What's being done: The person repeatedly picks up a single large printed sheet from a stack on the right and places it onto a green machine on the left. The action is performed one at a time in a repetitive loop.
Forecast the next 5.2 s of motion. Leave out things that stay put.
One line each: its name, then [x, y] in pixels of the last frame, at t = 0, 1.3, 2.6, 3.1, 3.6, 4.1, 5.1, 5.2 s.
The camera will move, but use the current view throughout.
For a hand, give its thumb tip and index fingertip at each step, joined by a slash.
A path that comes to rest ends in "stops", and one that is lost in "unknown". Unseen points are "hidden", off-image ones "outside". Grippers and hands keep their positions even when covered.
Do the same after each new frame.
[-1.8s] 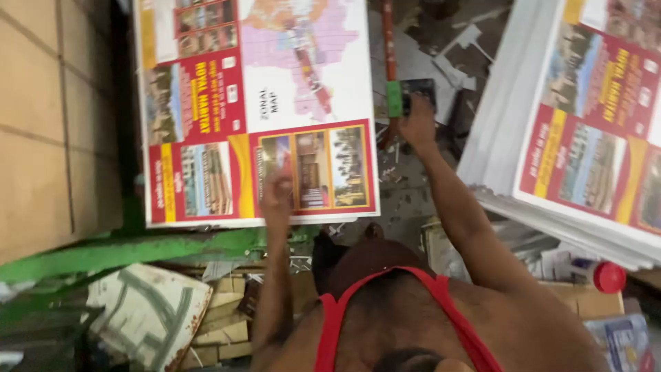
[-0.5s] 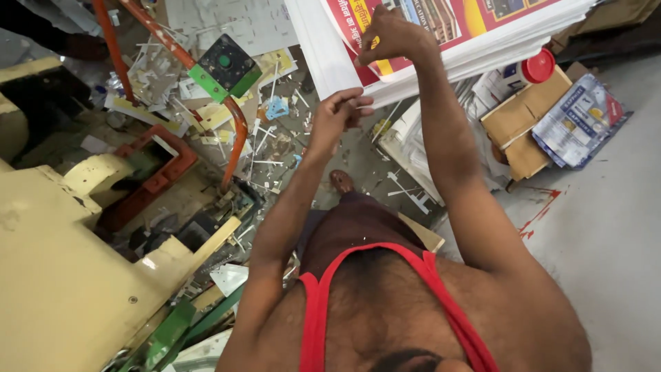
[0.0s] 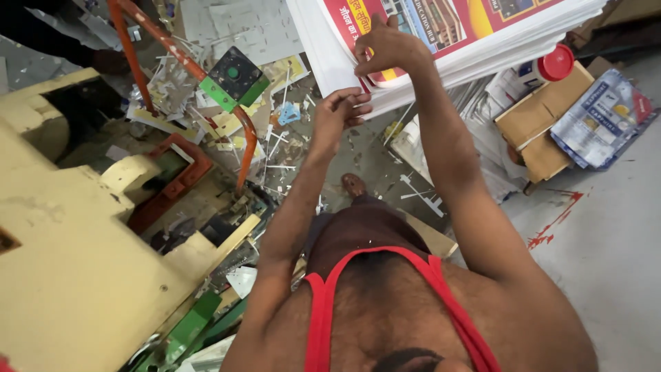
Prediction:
large printed brochure sheet: [434, 29] outside [153, 149] [96, 186] [90, 173] [88, 185] stops
left hand: [350, 96]/[357, 91] [371, 74]/[379, 70] [98, 339]/[82, 329] [121, 324]/[106, 327] [111, 328]/[108, 334] [135, 310]/[125, 307] [309, 204]/[316, 197] [315, 195]/[324, 186]
right hand: [362, 77]/[363, 62] [426, 88]/[427, 84] [305, 151]/[299, 118] [170, 173]/[153, 139] [212, 128]/[211, 119] [235, 119]/[217, 95] [356, 119]/[368, 92] [346, 117]/[366, 93]

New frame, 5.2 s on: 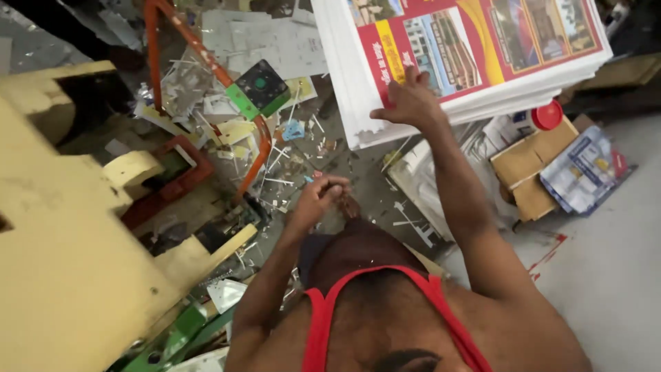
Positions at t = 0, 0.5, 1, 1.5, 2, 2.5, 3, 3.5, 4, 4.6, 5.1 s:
large printed brochure sheet: [475, 36] [479, 48] [469, 46] [451, 61] [427, 53] [369, 51] [223, 121] [113, 177] [109, 176] [104, 192] [104, 192]
left hand: [338, 189]/[346, 182] [365, 161]/[371, 157] [388, 84]/[391, 83] [364, 135]/[356, 113] [332, 162]/[312, 133] [260, 169]/[262, 153] [91, 303]/[74, 286] [92, 320]/[72, 322] [71, 331]/[69, 331] [149, 276]/[153, 264] [335, 226]/[342, 217]
right hand: [373, 120]/[392, 102] [387, 105]/[396, 97] [392, 68]/[393, 72] [492, 133]/[494, 128] [500, 112]/[493, 100] [553, 157]/[527, 136] [375, 155]/[371, 140] [193, 160]/[182, 131] [203, 142]/[208, 136] [237, 121]/[233, 106] [392, 100]/[399, 81]

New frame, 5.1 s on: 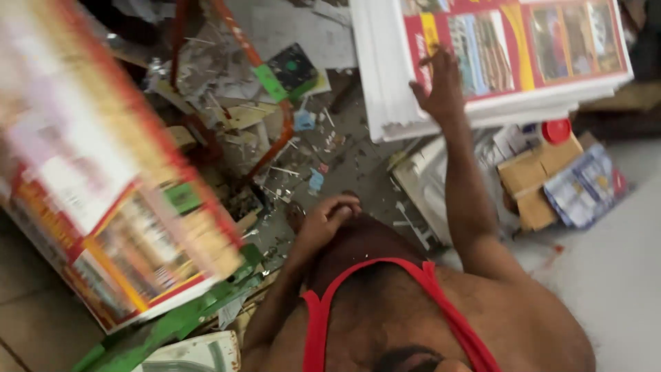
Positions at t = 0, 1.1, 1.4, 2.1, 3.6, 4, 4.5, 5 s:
large printed brochure sheet: [516, 43] [492, 54] [488, 55] [488, 55] [495, 45] [519, 33] [400, 63] [253, 135]
left hand: [348, 211]/[355, 202] [394, 106]/[399, 101] [388, 93]/[392, 87] [379, 89]/[377, 80] [409, 75]/[412, 71] [440, 49]/[425, 21] [281, 148]/[279, 135] [150, 266]/[132, 238]
right hand: [412, 85]/[420, 65] [425, 68]/[428, 63] [399, 86]/[410, 57] [401, 81]/[410, 50] [419, 71]/[422, 59] [497, 41]/[501, 21] [521, 144]/[524, 129] [438, 134]/[441, 109]

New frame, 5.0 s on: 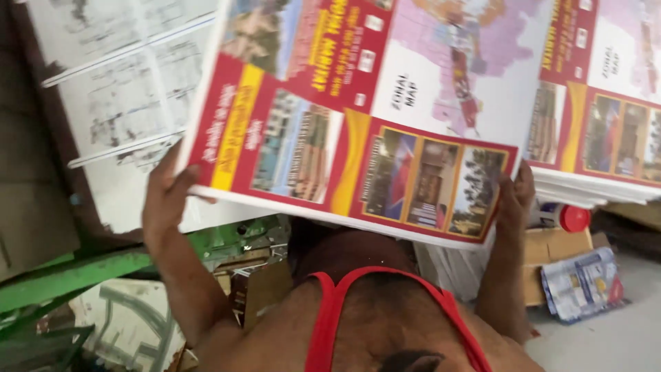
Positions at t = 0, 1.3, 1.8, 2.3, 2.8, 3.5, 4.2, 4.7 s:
large printed brochure sheet: [377, 88] [205, 62] [252, 57] stops
large printed brochure sheet: [604, 83] [604, 83] [604, 83] [604, 83] [604, 83] [620, 101] [614, 100] [606, 110]
left hand: [197, 170]/[194, 138] [137, 195]/[111, 187] [176, 179]/[151, 174] [394, 178]/[398, 161] [458, 100]/[464, 79] [487, 125]/[487, 132] [486, 125]/[485, 131] [483, 127]/[488, 126]
right hand: [501, 176]/[512, 155] [363, 94]/[370, 72] [342, 91]/[350, 67] [475, 116]/[495, 100] [471, 141]/[496, 110] [499, 132]/[504, 119] [491, 123]/[501, 120] [496, 124]/[497, 119]

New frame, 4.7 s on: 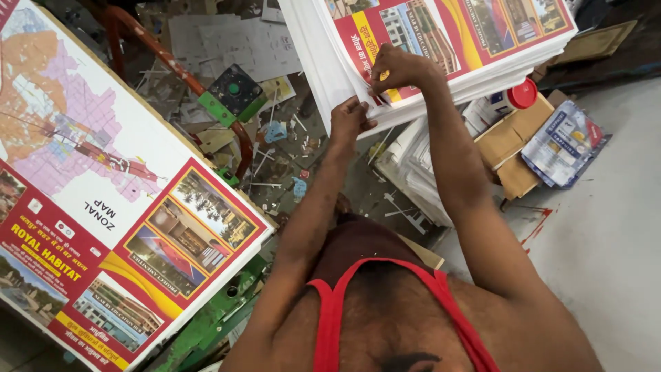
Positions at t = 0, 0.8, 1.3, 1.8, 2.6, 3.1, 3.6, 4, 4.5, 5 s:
large printed brochure sheet: [449, 39] [446, 16] outside [422, 34] [398, 49] [314, 102] [123, 194] [87, 237] [70, 231] [60, 231]
left hand: [366, 103]/[371, 98] [362, 121]/[363, 100] [359, 118]/[359, 100] [337, 137]/[339, 133] [298, 145]/[293, 132] [182, 236]/[169, 206] [130, 341]/[112, 336] [117, 338]/[100, 342] [135, 335]/[99, 351] [172, 306]/[143, 324]
right hand: [374, 93]/[375, 86] [371, 91]/[366, 90] [435, 41]/[428, 25] [373, 188]/[353, 174] [622, 207]/[551, 217] [449, 146]/[451, 138] [280, 160]/[268, 136] [219, 172]/[199, 145] [227, 175]/[218, 156] [254, 117]/[247, 86]

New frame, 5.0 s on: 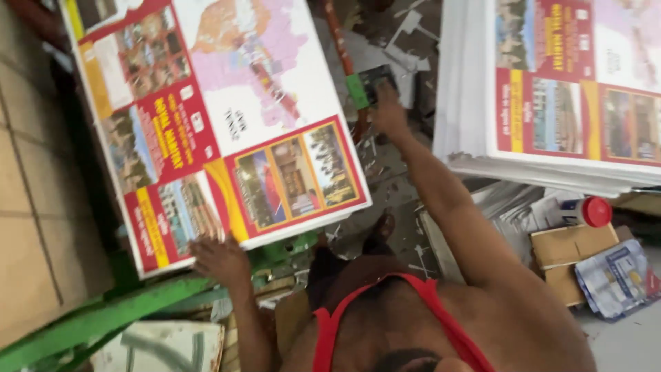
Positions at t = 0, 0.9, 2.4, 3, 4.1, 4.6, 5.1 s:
large printed brochure sheet: [584, 67] [584, 67] [629, 121] [652, 113] [527, 120] [322, 141] [248, 145]
left hand: [229, 236]/[197, 238] [468, 178]/[476, 173] [508, 133]/[509, 123] [548, 111]/[544, 100] [378, 160]/[377, 136] [208, 234]/[195, 216] [165, 243]/[163, 245]
right hand: [368, 113]/[379, 85] [507, 129]/[525, 112] [516, 119]/[520, 113] [552, 100]/[555, 94] [595, 209]/[593, 202] [454, 150]/[456, 126] [367, 136]/[363, 113]

